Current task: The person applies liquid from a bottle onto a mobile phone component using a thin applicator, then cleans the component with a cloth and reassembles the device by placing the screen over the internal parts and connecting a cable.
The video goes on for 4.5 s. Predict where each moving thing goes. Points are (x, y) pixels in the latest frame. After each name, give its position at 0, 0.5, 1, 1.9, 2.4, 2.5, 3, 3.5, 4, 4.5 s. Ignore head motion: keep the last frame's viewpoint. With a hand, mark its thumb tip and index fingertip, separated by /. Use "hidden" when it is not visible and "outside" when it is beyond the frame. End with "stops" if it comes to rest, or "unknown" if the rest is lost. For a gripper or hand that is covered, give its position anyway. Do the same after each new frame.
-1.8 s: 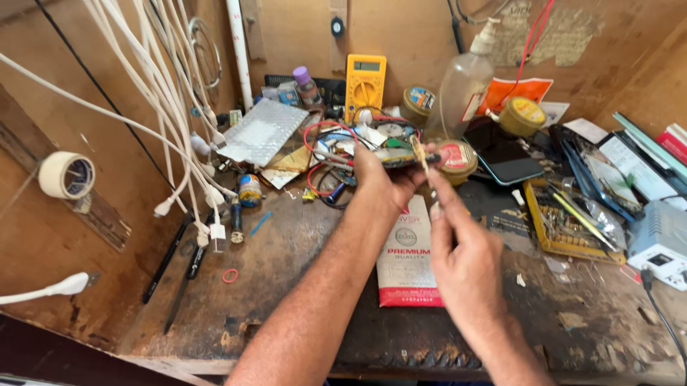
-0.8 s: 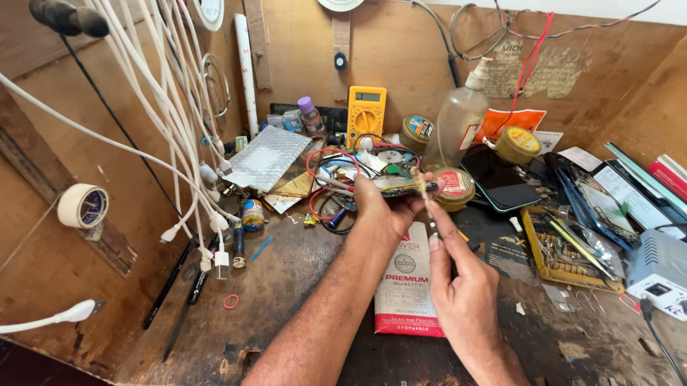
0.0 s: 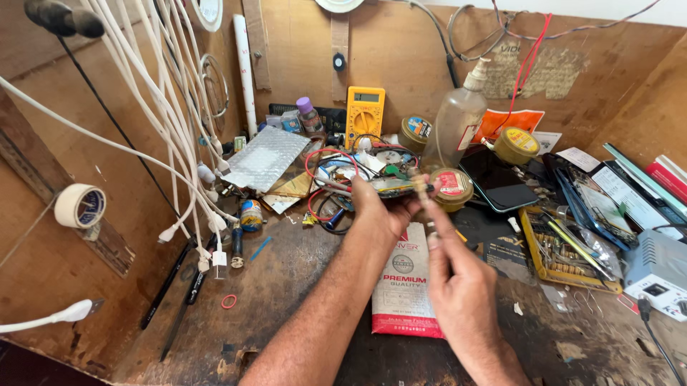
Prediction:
right hand: (427, 241)/(427, 203) (430, 244)/(430, 206) (426, 244)/(427, 208) (430, 243)/(427, 208) (433, 244)/(442, 203) (430, 246)/(436, 205) (420, 248)/(423, 202) stops

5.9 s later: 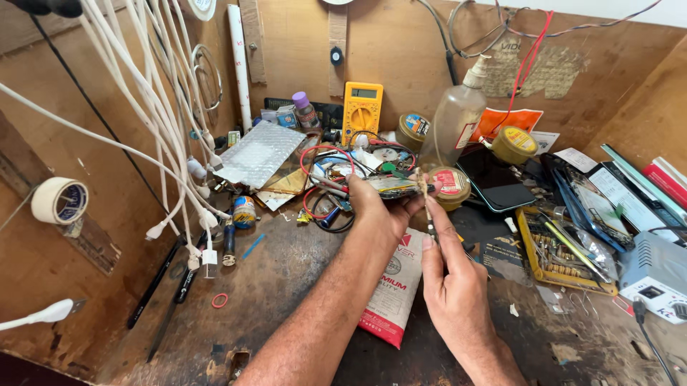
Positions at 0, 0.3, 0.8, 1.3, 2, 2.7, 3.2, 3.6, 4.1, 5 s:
opened phone with exposed battery: (391, 186) (391, 184) (390, 183) (386, 171) (393, 181) (400, 185) stops
worn toothbrush-style brush: (429, 218) (410, 224) (419, 225) (442, 217) (423, 218) (432, 211) (426, 214) (428, 218) stops
left hand: (352, 170)/(402, 164) (354, 171)/(401, 164) (349, 164)/(405, 163) (338, 150)/(392, 146) (349, 158)/(398, 151) (355, 162)/(401, 156) stops
right hand: (423, 245)/(430, 202) (421, 248)/(424, 203) (422, 246)/(428, 204) (436, 244)/(449, 202) (424, 244)/(435, 199) (426, 239)/(439, 196) (423, 238)/(432, 195) (423, 242)/(434, 197) (434, 240)/(448, 196) (427, 244)/(440, 199)

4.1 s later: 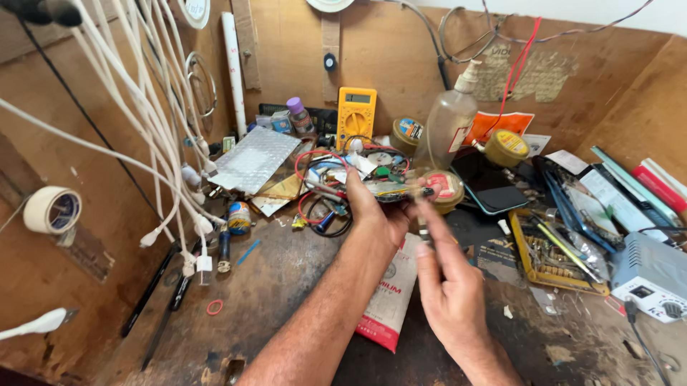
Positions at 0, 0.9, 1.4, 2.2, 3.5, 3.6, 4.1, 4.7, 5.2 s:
right hand: (425, 245)/(437, 202) (419, 249)/(430, 204) (427, 249)/(447, 204) (416, 246)/(434, 198) (416, 244)/(428, 198) (413, 245)/(426, 200) stops

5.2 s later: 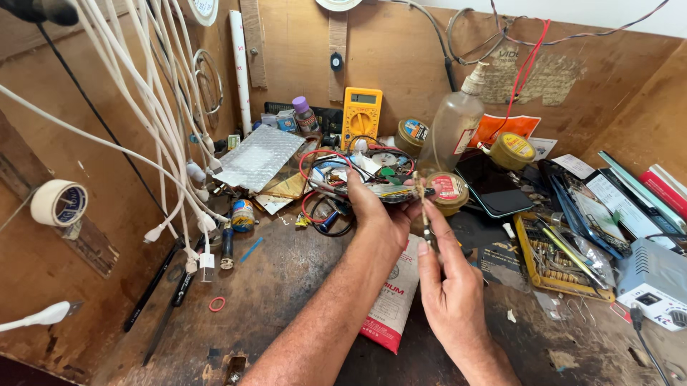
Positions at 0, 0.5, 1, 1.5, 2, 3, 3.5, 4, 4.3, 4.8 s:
worn toothbrush-style brush: (425, 222) (436, 219) (421, 226) (435, 216) (422, 220) (420, 227) (418, 226) (505, 218) (492, 236) (499, 247)
left hand: (349, 171)/(396, 164) (347, 171)/(397, 165) (349, 170)/(395, 165) (351, 170)/(399, 166) (353, 171)/(400, 163) (353, 172)/(401, 169) (353, 171)/(398, 166) (353, 159)/(398, 165) (381, 145)/(396, 162) (407, 184)/(397, 168)
right hand: (421, 247)/(432, 206) (432, 249)/(440, 205) (422, 250)/(432, 206) (431, 245)/(450, 200) (417, 245)/(431, 200) (422, 253)/(429, 207) (420, 252)/(433, 208) (481, 241)/(501, 221) (482, 240)/(499, 229) (483, 232)/(491, 221)

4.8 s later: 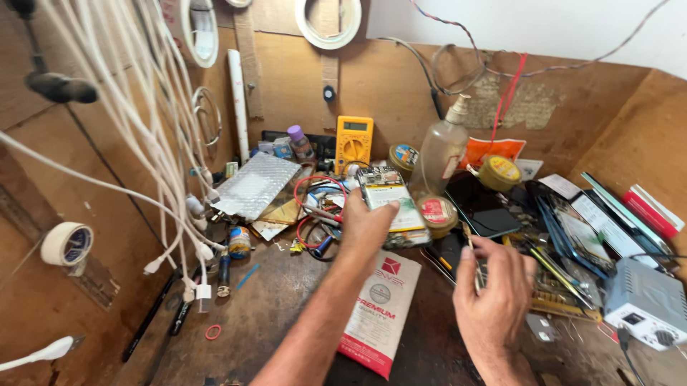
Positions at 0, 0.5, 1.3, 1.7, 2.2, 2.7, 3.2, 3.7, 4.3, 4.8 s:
opened phone with exposed battery: (391, 206) (373, 269) (375, 269) (310, 325) stops
worn toothbrush-style brush: (474, 264) (499, 296) stops
left hand: (396, 204)/(388, 188) (371, 262)/(357, 239) (369, 284)/(350, 254) (336, 346)/(317, 299) outside outside outside outside outside outside
right hand: (467, 249)/(474, 238) (425, 273)/(426, 264) (404, 267)/(413, 251) (441, 291)/(444, 271) outside outside outside outside outside outside

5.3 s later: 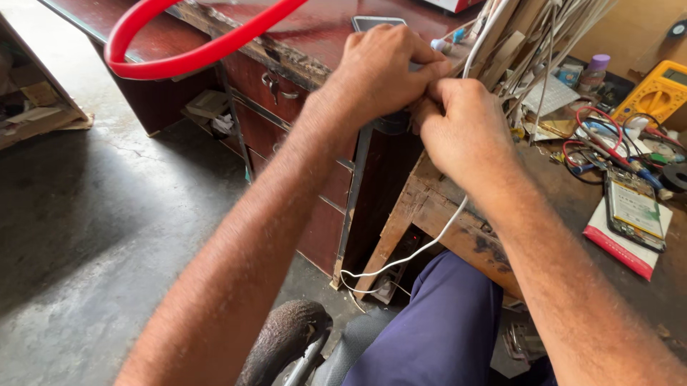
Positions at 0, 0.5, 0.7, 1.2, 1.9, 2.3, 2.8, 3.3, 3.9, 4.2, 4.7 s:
opened phone with exposed battery: (635, 209) (635, 209) (635, 209) (635, 209) (635, 209) (635, 209) (626, 238) (648, 227) (654, 222) (675, 182) (670, 171)
white charging cable: (448, 225) (450, 224) (444, 229) (436, 236) (578, 241) (619, 277) (582, 317) (575, 306) (589, 303) (623, 306) (616, 306)
left hand: (444, 66)/(436, 63) (444, 76)/(434, 62) (444, 78)/(433, 59) (454, 71)/(431, 53) (520, 99)/(550, 68) (633, 197)/(626, 184) (632, 264)/(580, 204) (664, 251)/(600, 192) (665, 231)/(648, 221) (676, 194)/(677, 185) (676, 198)/(668, 179)
right hand: (416, 103)/(420, 117) (422, 95)/(435, 107) (424, 94)/(430, 107) (410, 107)/(421, 134) outside outside (665, 241)/(649, 250) (685, 237)/(677, 249) outside/(686, 246) outside (686, 230)/(678, 228)

